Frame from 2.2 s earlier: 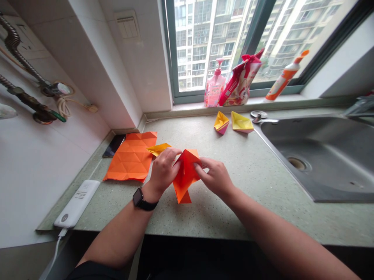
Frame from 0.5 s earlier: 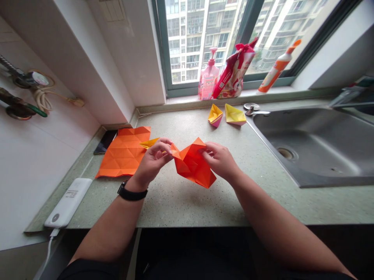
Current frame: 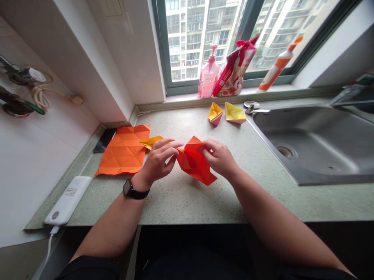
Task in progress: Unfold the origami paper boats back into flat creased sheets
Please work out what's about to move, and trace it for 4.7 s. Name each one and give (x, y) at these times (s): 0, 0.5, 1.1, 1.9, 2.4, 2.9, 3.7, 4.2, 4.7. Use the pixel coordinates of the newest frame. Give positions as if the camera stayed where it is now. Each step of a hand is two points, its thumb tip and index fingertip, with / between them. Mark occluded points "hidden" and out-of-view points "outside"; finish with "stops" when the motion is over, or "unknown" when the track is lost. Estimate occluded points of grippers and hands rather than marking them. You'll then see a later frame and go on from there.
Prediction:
orange origami paper: (196, 161) (199, 159) (201, 156) (208, 148) (198, 158) (197, 168) (178, 151) (175, 139) (185, 135)
left hand: (175, 155)/(178, 158) (186, 169)/(183, 165) (188, 167)/(189, 168) (193, 164)/(181, 147) (183, 156)/(187, 150) (190, 161)/(194, 161) (173, 144)/(179, 141) (162, 139)/(167, 133) (162, 138)/(161, 133)
right hand: (202, 149)/(199, 153) (205, 145)/(203, 149) (207, 139)/(205, 140) (216, 135)/(213, 135) (212, 138)/(210, 137) (194, 153)/(197, 147) (197, 154)/(188, 158) (197, 153)/(201, 157) (209, 139)/(213, 144)

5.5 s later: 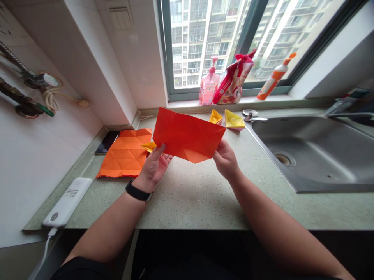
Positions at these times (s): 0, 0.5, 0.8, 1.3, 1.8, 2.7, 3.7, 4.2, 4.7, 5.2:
orange origami paper: (188, 136) (187, 151) (184, 161) (193, 173) (190, 170) (191, 163) (206, 166) (195, 180) stops
left hand: (166, 143)/(164, 140) (166, 143)/(168, 138) (170, 145)/(171, 143) (182, 155)/(181, 154) (182, 157)/(179, 148) (182, 156)/(178, 145) (175, 164)/(174, 148) (210, 201)/(210, 175) (214, 191)/(206, 170) (215, 189)/(206, 169)
right hand: (207, 147)/(209, 144) (196, 171)/(189, 165) (213, 152)/(197, 146) (196, 153)/(192, 153) (195, 157)/(195, 156) (195, 155)/(194, 155) (220, 149)/(220, 147) (210, 157)/(210, 150) (218, 160)/(216, 152) (219, 164)/(221, 163)

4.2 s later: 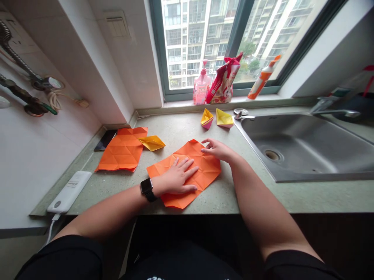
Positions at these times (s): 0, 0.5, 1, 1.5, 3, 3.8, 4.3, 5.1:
orange origami paper: (186, 173) (184, 172) (185, 172) (186, 171) (189, 171) (186, 171) (187, 170) (138, 131)
left hand: (198, 190)/(200, 168) (203, 182)/(196, 164) (203, 180)/(197, 163) (205, 178)/(198, 161) (183, 172)/(179, 158) (198, 208)/(200, 178) (196, 209)/(199, 190) (102, 129)/(107, 131)
right hand: (200, 152)/(201, 145) (208, 155)/(207, 148) (209, 158)/(211, 158) (219, 156)/(220, 156) (183, 152)/(180, 141) (196, 155)/(194, 142) (220, 135)/(211, 133) (196, 128)/(177, 138)

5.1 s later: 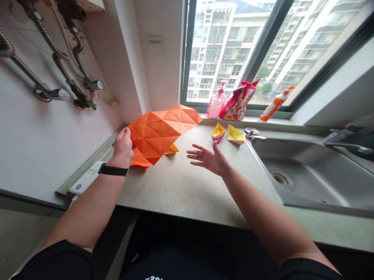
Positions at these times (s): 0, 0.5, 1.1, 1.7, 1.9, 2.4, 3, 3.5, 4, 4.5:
orange origami paper: (159, 134) (135, 147) (136, 148) (138, 147) stops
yellow origami paper boat: (172, 149) (172, 149) (172, 149) (193, 148) (198, 150) (201, 152) (200, 152) (199, 153) (198, 152) (192, 158)
left hand: (128, 127)/(132, 129) (114, 157)/(111, 148) (142, 173)/(144, 153) (138, 166)/(145, 163) (142, 165)/(144, 156) (153, 151)/(149, 143) (161, 148)/(154, 140) (158, 147)/(156, 142) (189, 151)/(186, 142) (186, 152)/(188, 147)
right hand: (211, 139)/(191, 146) (147, 165)/(146, 156) (174, 146)/(175, 139) (203, 148)/(200, 148) (208, 150)/(205, 151) (210, 152)/(207, 152) (211, 152)/(207, 153) (210, 152)/(207, 152) (209, 153)/(205, 151) (200, 157)/(200, 157)

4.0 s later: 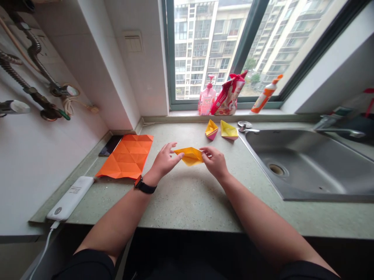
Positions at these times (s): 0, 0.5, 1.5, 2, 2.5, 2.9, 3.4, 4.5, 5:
yellow origami paper boat: (190, 156) (186, 166) (188, 176) (187, 170) (185, 165) (180, 153) stops
left hand: (181, 154)/(177, 144) (178, 156)/(180, 150) (184, 166)/(189, 155) (181, 163)/(185, 153) (177, 163)/(184, 158) (173, 157)/(173, 147) (173, 157)/(173, 146) (175, 156)/(175, 149) (177, 158)/(178, 157)
right hand: (203, 154)/(199, 152) (194, 160)/(193, 160) (190, 160)/(190, 163) (196, 158)/(198, 163) (203, 150)/(202, 153) (182, 169)/(185, 170) (186, 169)/(185, 168) (188, 163)/(188, 163) (193, 158)/(190, 155)

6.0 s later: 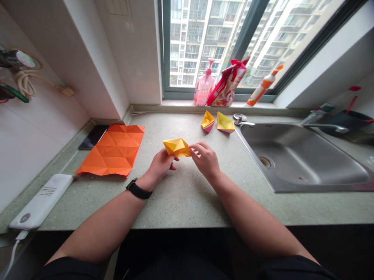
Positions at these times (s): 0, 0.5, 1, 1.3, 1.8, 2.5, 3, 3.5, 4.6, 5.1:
yellow origami paper boat: (177, 148) (181, 149) (174, 150) (172, 149) (177, 145) (180, 155) (185, 166) (178, 165) (177, 165) (176, 170)
right hand: (192, 151)/(188, 151) (194, 152)/(191, 153) (189, 155)/(187, 159) (189, 155)/(187, 159) (198, 143)/(201, 145) (180, 160)/(185, 146) (188, 152)/(196, 166) (184, 156)/(189, 169) (184, 155)/(189, 168) (181, 160)/(187, 172)

